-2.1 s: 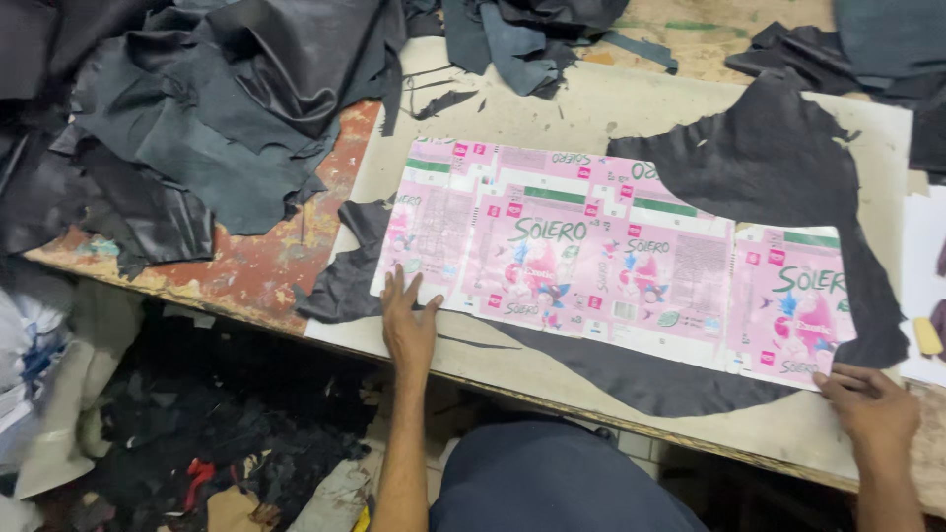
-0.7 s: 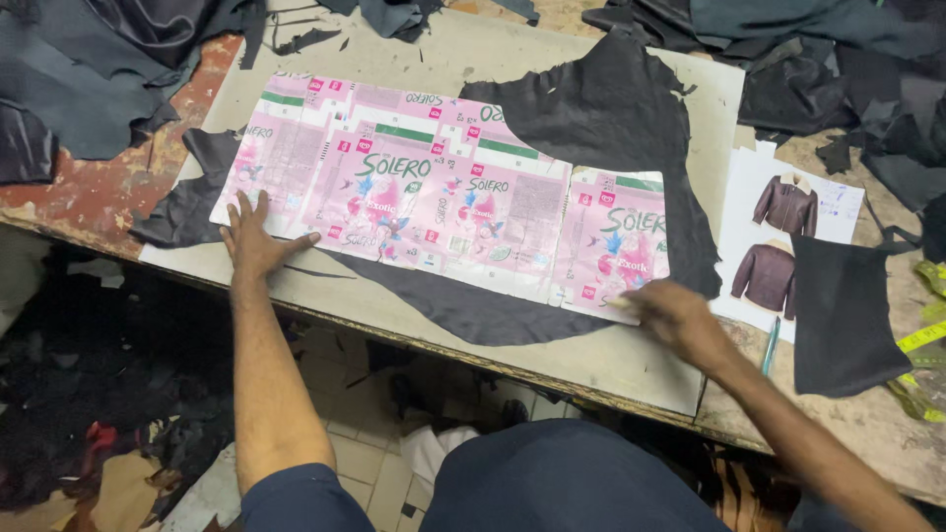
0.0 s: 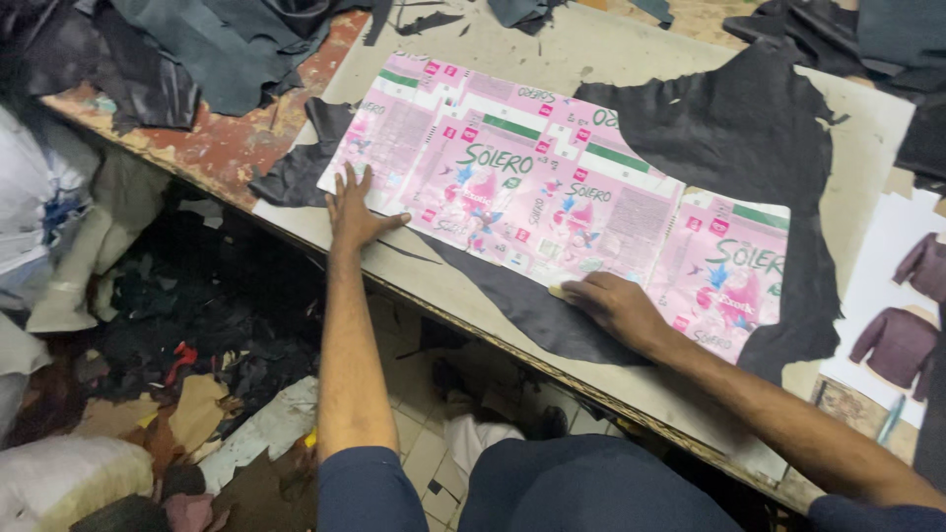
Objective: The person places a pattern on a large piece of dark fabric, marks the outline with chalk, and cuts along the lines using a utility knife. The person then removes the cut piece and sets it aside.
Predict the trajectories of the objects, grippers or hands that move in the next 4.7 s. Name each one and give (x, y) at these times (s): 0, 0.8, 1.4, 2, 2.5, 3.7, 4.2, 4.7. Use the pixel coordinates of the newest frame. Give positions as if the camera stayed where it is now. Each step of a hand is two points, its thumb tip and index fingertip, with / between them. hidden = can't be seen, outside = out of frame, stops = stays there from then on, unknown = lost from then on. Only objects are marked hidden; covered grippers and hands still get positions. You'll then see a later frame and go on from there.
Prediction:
pink printed cardboard pattern with cream back: (547, 207) (559, 190) (534, 174) (526, 165) (514, 151) (559, 190) (274, 111) (103, 144)
yellow tailor's chalk: (557, 291) (363, 206) (312, 175) (365, 113) hidden (638, 219) (841, 278) (843, 289)
left hand: (420, 220)/(369, 154) (327, 169)/(349, 154) (338, 168)/(352, 153) (392, 211)/(370, 180) (414, 208)/(370, 181) (377, 77)/(366, 60) outside outside
right hand: (575, 304)/(567, 287) (381, 218)/(376, 204) (335, 192)/(318, 181) (383, 125)/(379, 108) (343, 185)/(321, 180) (643, 234)/(651, 221) (793, 292)/(835, 275) (413, 390)/(414, 258)

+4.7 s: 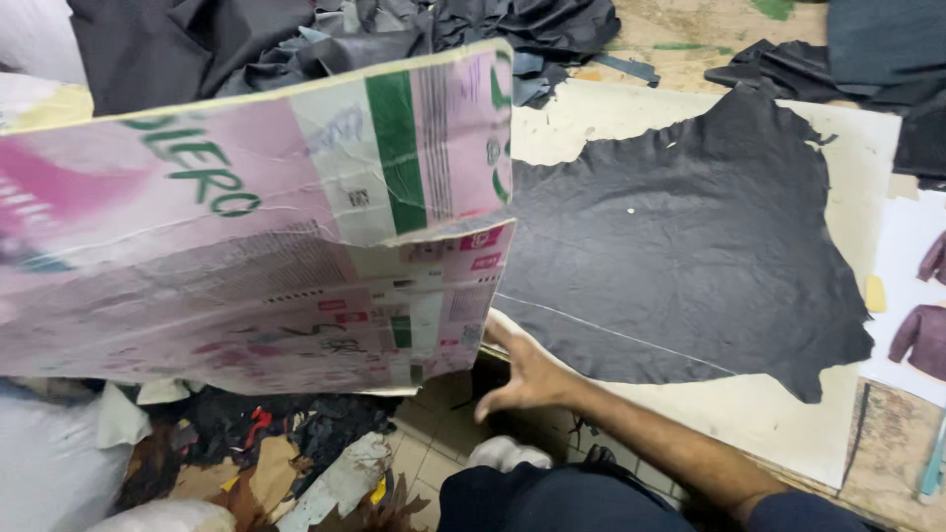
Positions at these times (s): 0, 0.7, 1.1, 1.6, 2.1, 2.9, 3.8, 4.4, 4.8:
pink printed cardboard pattern with cream back: (281, 244) (472, 267) (466, 380) (450, 360) (462, 339) (452, 331) (441, 330) (453, 335) (456, 334)
left hand: (133, 240)/(126, 197) (456, 375)/(436, 253) (326, 425)/(331, 403) (398, 266)/(392, 255) (485, 278)/(460, 235) (487, 272)/(466, 224) (481, 277)/(463, 228) (489, 273)/(462, 226) (491, 270)/(462, 225)
right hand: (478, 418)/(468, 305) (458, 415)/(473, 394) (424, 401)/(449, 366) (512, 347)/(542, 335) (500, 346)/(539, 328) (495, 353)/(540, 333) (479, 358)/(527, 341) (495, 361)/(537, 340) (499, 361)/(542, 342)

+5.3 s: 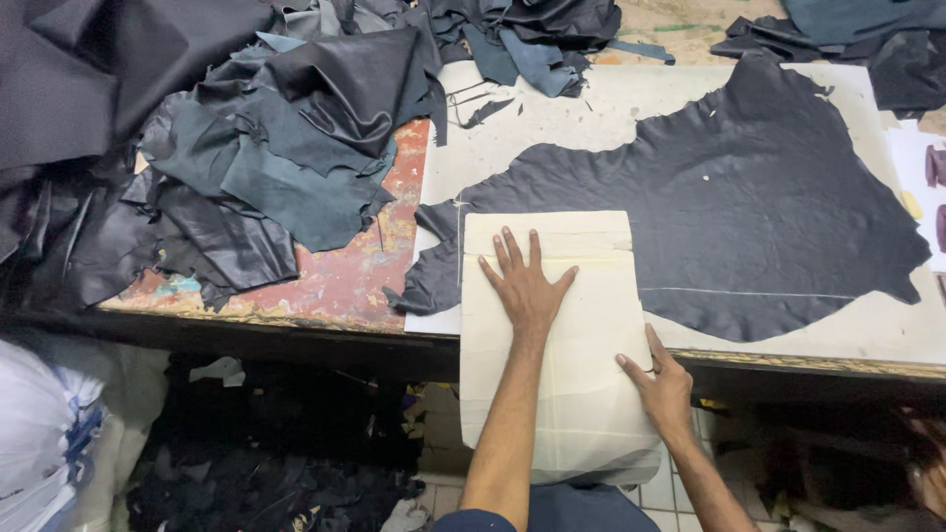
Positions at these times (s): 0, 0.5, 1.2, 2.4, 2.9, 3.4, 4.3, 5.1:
pink printed cardboard pattern with cream back: (557, 347) (555, 347) (557, 347) (528, 303) (532, 305) (530, 301) (541, 299) (541, 298)
yellow tailor's chalk: (912, 204) (912, 204) (912, 204) (912, 204) (901, 202) (777, 212) (603, 214) (477, 215)
left hand: (576, 270)/(531, 231) (575, 269)/(530, 231) (578, 270)/(531, 230) (555, 276)/(515, 233) (559, 272)/(519, 226) (555, 278)/(519, 232) (567, 270)/(520, 234) (572, 259)/(519, 235)
right hand: (619, 359)/(650, 326) (617, 360)/(650, 328) (618, 360)/(649, 328) (945, 307)/outside (891, 206)/(900, 196) (782, 215)/(784, 208) (613, 223)/(608, 211) (494, 221)/(482, 212)

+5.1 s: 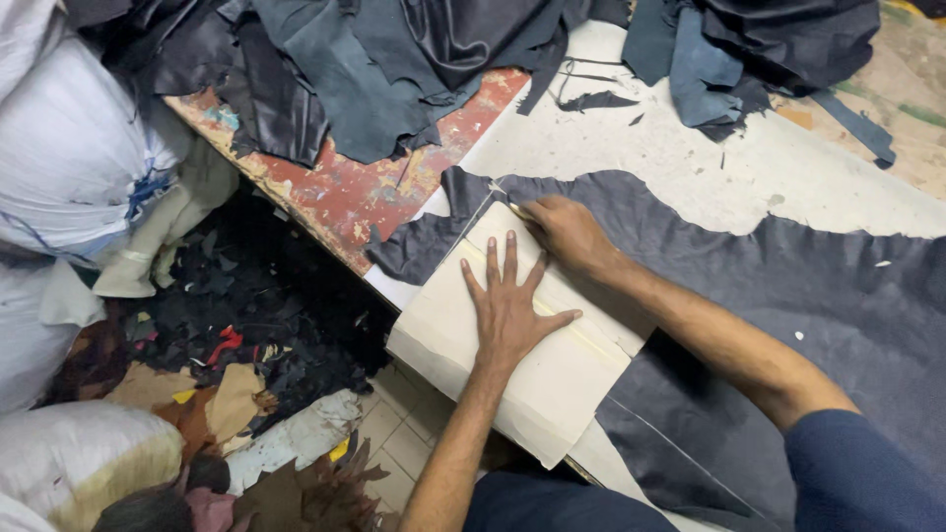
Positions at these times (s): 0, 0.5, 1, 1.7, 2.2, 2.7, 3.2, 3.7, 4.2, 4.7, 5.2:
pink printed cardboard pattern with cream back: (520, 332) (523, 338) (523, 336) (520, 324) (511, 318) (514, 324) (518, 331) (499, 323) (467, 333) outside outside
yellow tailor's chalk: (516, 208) (461, 234) (522, 307) (618, 423) (670, 342) (663, 316) (549, 488) (525, 531) outside outside outside
left hand: (579, 316)/(544, 256) (576, 314)/(535, 274) (576, 315)/(538, 261) (576, 306)/(545, 240) (570, 297)/(614, 281) (623, 344)/(621, 285) (630, 348)/(627, 291) (583, 423)/(599, 341) (500, 407)/(534, 356) outside (586, 526)/(596, 516)
right hand: (530, 226)/(524, 209) (490, 234)/(472, 222) (481, 247)/(461, 235) (626, 426)/(623, 409) (665, 348)/(690, 318) (653, 315)/(665, 298) (550, 494)/(558, 487) (500, 453)/(511, 437) outside outside outside

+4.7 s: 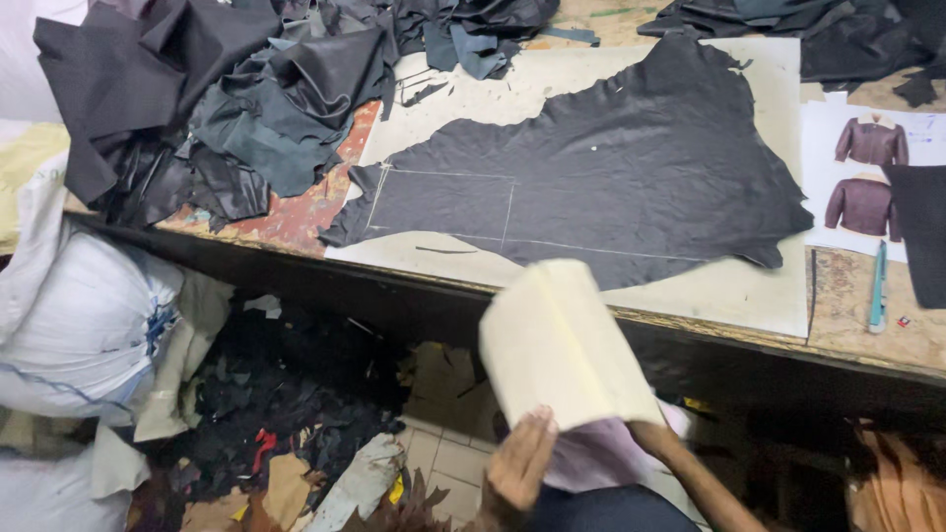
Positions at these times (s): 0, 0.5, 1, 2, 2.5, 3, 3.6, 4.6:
pink printed cardboard pattern with cream back: (569, 362) (632, 371) (602, 326) (605, 307) (611, 295) (611, 292) (608, 292) (594, 285)
yellow tailor's chalk: (562, 386) (613, 347) (666, 307) (676, 321) (680, 304) (676, 304) (676, 305) (655, 309)
left hand: (544, 439)/(543, 417) (511, 312)/(514, 302) (523, 262)/(514, 254) (533, 275)/(520, 261) (622, 251)/(599, 204) (620, 263)/(598, 207) (617, 245)/(587, 196) (608, 246)/(581, 197)
right hand: (603, 400)/(602, 399) (680, 354)/(680, 347) (672, 306)/(678, 301) (680, 316)/(678, 320) (681, 295)/(678, 301) (673, 294)/(674, 299) (676, 298)/(676, 304) (663, 309)/(666, 314)

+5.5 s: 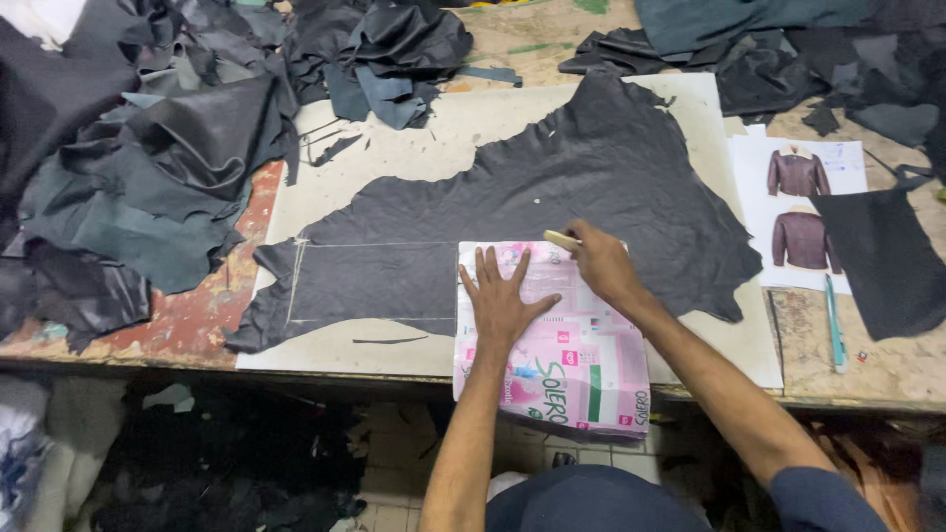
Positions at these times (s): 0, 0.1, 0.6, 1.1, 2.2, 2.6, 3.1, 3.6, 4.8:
yellow tailor's chalk: (560, 239) (508, 234) (458, 240) (592, 245) (503, 241) (462, 242) (645, 235) (634, 241) (714, 328)
left hand: (561, 299)/(526, 249) (560, 300)/(522, 252) (556, 298)/(514, 259) (556, 301)/(518, 260) (557, 299)/(520, 255) (553, 299)/(513, 259) (553, 297)/(518, 258) (554, 297)/(517, 257) (503, 335)/(465, 317)
right hand: (569, 245)/(566, 226) (514, 236)/(511, 224) (463, 241)/(450, 230) (606, 254)/(593, 243) (508, 242)/(509, 232) (467, 233)/(467, 228) (658, 236)/(660, 235) (628, 243)/(634, 223) (637, 410)/(672, 390)

